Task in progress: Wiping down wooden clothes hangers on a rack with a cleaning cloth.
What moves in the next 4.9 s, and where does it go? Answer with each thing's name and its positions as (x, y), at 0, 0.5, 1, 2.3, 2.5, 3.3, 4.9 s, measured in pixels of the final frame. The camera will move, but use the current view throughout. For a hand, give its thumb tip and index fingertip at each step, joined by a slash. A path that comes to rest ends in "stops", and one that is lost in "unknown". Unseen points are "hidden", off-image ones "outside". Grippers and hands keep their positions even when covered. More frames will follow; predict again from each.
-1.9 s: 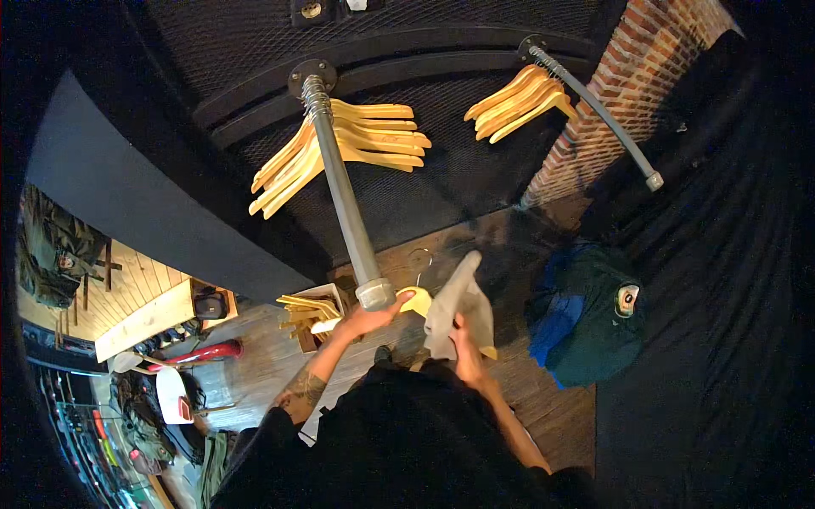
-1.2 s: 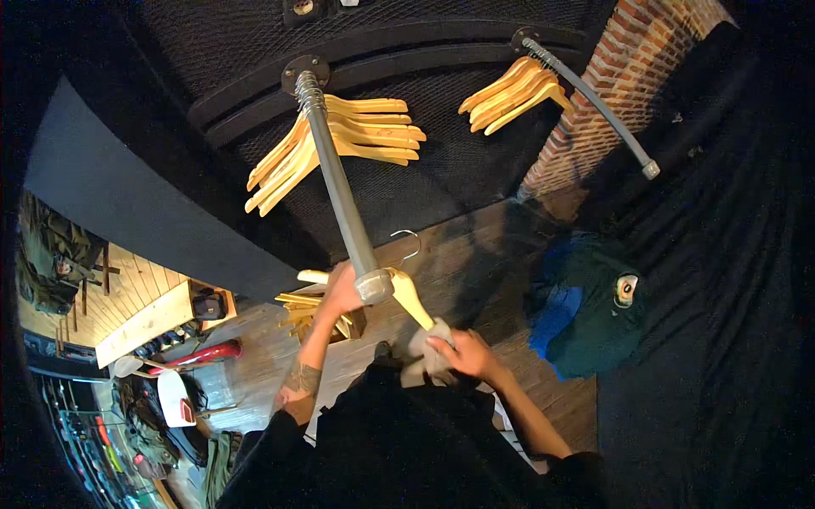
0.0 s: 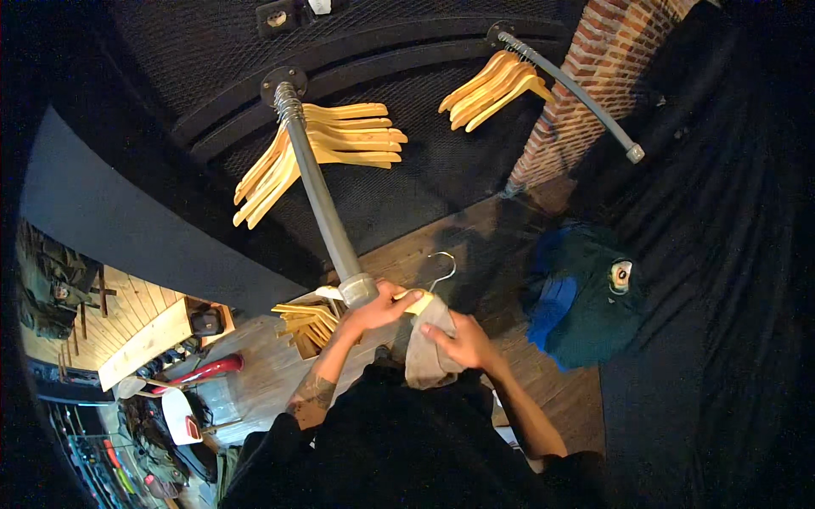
grey cleaning cloth: (430, 346) (469, 378) (518, 326) (516, 330) (497, 291) (440, 299) (535, 275)
wooden hanger: (419, 302) (418, 291) (412, 292) (375, 265) (409, 278) (377, 256) (403, 273)
left hand: (419, 296)/(401, 308) (408, 279)/(389, 298) (403, 281)/(386, 301) (362, 266)/(368, 273) (400, 284)/(404, 297) (361, 235)/(375, 219) (393, 292)/(395, 310)
right hand: (429, 327)/(431, 318) (463, 370)/(469, 370) (544, 307)/(540, 307) (518, 332)/(526, 322) (503, 305)/(505, 298) (473, 287)/(461, 291) (525, 293)/(534, 279)

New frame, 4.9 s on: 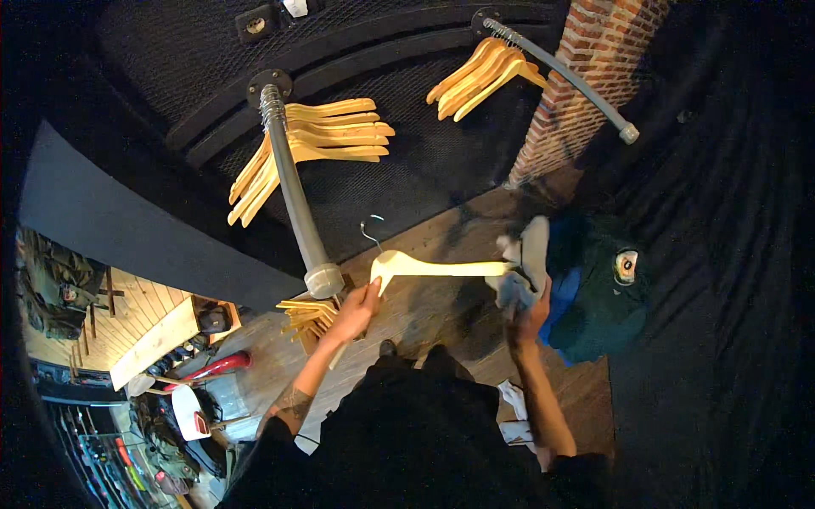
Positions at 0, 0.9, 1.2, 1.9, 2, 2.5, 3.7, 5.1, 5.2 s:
grey cleaning cloth: (525, 265) (488, 305) (475, 306) (436, 260) (469, 258) (429, 255) (410, 308) (362, 390) (351, 392)
wooden hanger: (390, 265) (408, 288) (423, 285) (417, 280) (412, 254) (402, 295) (376, 197) (307, 334) (297, 336)
left hand: (379, 284)/(383, 302) (399, 305)/(396, 325) (412, 301)/(398, 326) (405, 265)/(414, 302) (400, 260)/(408, 300) (397, 270)/(405, 302) (368, 213)/(398, 229) (326, 340)/(326, 344) (317, 341)/(316, 345)
right hand: (513, 284)/(523, 269) (488, 295)/(498, 282) (481, 301)/(488, 288) (447, 298)/(449, 271) (450, 293)/(453, 264) (431, 300)/(423, 273) (391, 336)/(391, 314) (376, 392)/(367, 376) (361, 397)/(355, 384)

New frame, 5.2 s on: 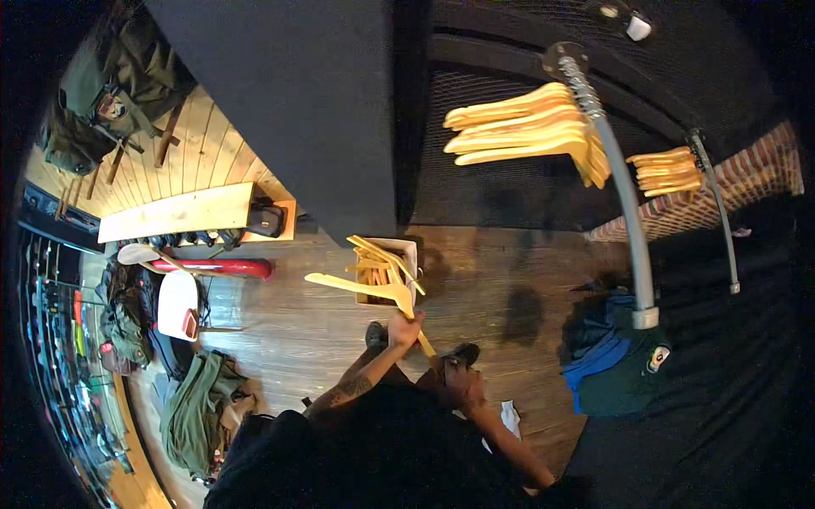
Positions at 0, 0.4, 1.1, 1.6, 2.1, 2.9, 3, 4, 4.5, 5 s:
grey cleaning cloth: (443, 377) (419, 363) (423, 307) (430, 347) (501, 351) (601, 337) (606, 337) (592, 341) (598, 384) (635, 311)
wooden hanger: (401, 295) (380, 287) (392, 255) (407, 259) stops
wooden hanger: (568, 146) (568, 146) (568, 146) (568, 146) (568, 146) (597, 246) (594, 255) (603, 312) (602, 305) (600, 334)
left hand: (424, 310)/(415, 312) (377, 308)/(375, 312) (324, 328)/(316, 326) (394, 283)/(390, 279) (530, 151)/(547, 172) (594, 223)/(605, 237) (591, 231)/(600, 244) (601, 325)/(599, 323) (604, 306)/(601, 303) (599, 326)/(602, 301)
right hand: (453, 385)/(451, 370) (429, 349)/(435, 345) (416, 281)/(423, 281) (453, 322)/(454, 319) (543, 346)/(532, 341) (623, 346)/(617, 335) (630, 347)/(626, 335) (598, 352)/(606, 334) (608, 395)/(611, 382) (655, 322)/(664, 309)

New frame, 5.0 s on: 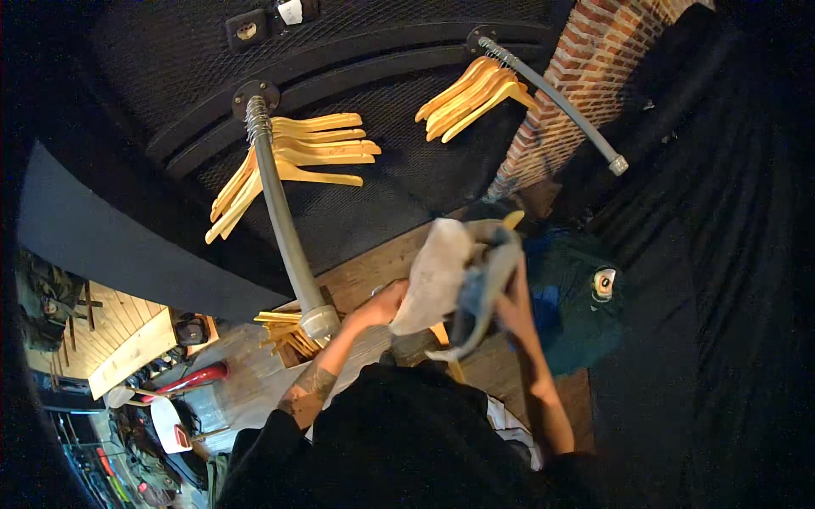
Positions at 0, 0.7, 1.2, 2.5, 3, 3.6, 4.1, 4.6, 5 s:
grey cleaning cloth: (456, 280) (428, 289) (447, 281) (526, 216) (474, 270) (462, 292) (466, 275) (528, 220) (415, 252)
wooden hanger: (436, 321) (423, 280) (427, 292) (430, 335) (428, 314) (431, 309) (426, 307) (402, 307) (425, 258)
left hand: (424, 315)/(426, 284) (405, 293)/(401, 277) (417, 308)/(416, 294) (434, 333)/(423, 320) (439, 311)/(424, 297) (437, 309)/(422, 301) (431, 309)/(418, 299) (408, 305)/(397, 300) (417, 269)/(411, 266)
right hand: (495, 278)/(508, 254) (447, 295)/(465, 276) (437, 299)/(462, 273) (579, 200)/(557, 199) (429, 298)/(442, 288) (464, 283)/(467, 279) (470, 274)/(478, 271) (560, 186)/(543, 196) (426, 262)/(430, 248)

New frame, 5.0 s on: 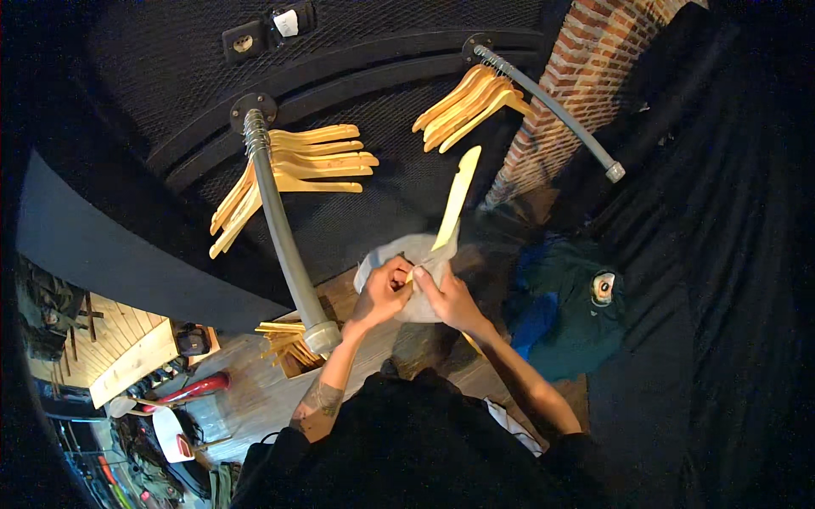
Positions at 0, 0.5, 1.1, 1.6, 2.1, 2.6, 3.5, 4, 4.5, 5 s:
grey cleaning cloth: (414, 265) (467, 358) (441, 288) (503, 301) (465, 307) (460, 317) (496, 337) (493, 257) (538, 257) (474, 387)
wooden hanger: (424, 270) (396, 273) (448, 303) (435, 297) (417, 296) (393, 298) (404, 294) (454, 341) (421, 355) (382, 370)
left hand: (416, 281)/(411, 278) (392, 269)/(389, 261) (438, 308)/(441, 313) (428, 286)/(419, 312) (413, 284)/(408, 313) (391, 283)/(382, 312) (406, 313)/(404, 311) (450, 349)/(446, 344) (409, 364)/(412, 354) (387, 382)/(372, 355)
right hand: (425, 274)/(429, 259) (466, 356)/(472, 362) (454, 318)/(458, 298) (503, 331)/(507, 310) (481, 330)/(477, 299) (480, 344)/(472, 319) (514, 336)/(511, 325) (512, 257)/(520, 240) (602, 241)/(589, 231) (461, 363)/(457, 349)

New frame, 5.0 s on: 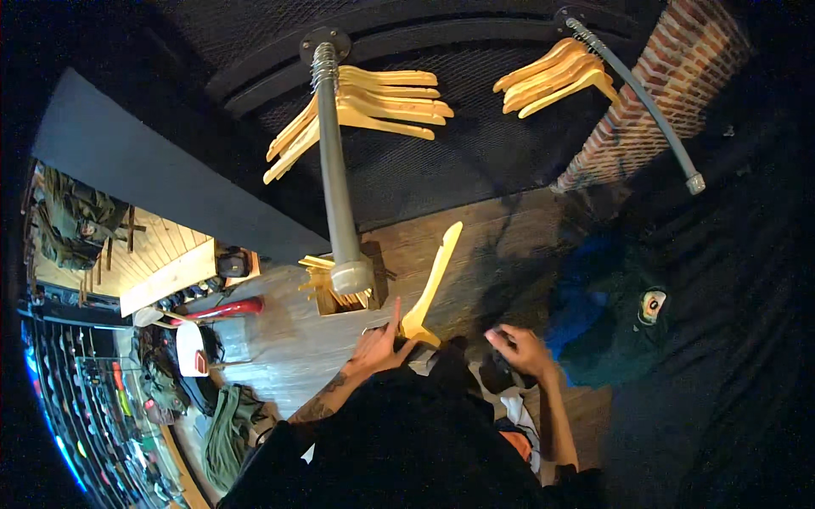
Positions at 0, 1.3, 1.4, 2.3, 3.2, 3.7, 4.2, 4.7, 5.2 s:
grey cleaning cloth: (499, 369) (291, 301) (311, 287) (349, 255) (346, 347) (444, 367) (500, 339) (533, 283) (443, 313)
wooden hanger: (411, 327) (244, 317) (258, 305) (325, 258) (269, 266) hidden hidden hidden hidden
wooden hanger: (341, 117) (341, 117) (341, 117) (341, 117) (341, 117) (345, 119) (390, 127) (449, 258) (420, 282)
left hand: (414, 340)/(406, 310) (295, 320)/(300, 306) (298, 313)/(299, 295) (298, 347)/(295, 332) (309, 282)/(308, 277) (308, 127)/(355, 132) (365, 128)/(394, 131) (441, 234)/(449, 241) (417, 271)/(417, 275)
right hand: (494, 341)/(494, 324) (278, 329)/(292, 316) (296, 311)/(309, 305) (319, 266)/(330, 263) (346, 325)/(360, 327) (470, 337)/(469, 341) (522, 302)/(513, 307) (550, 294)/(577, 251) (428, 311)/(458, 281)

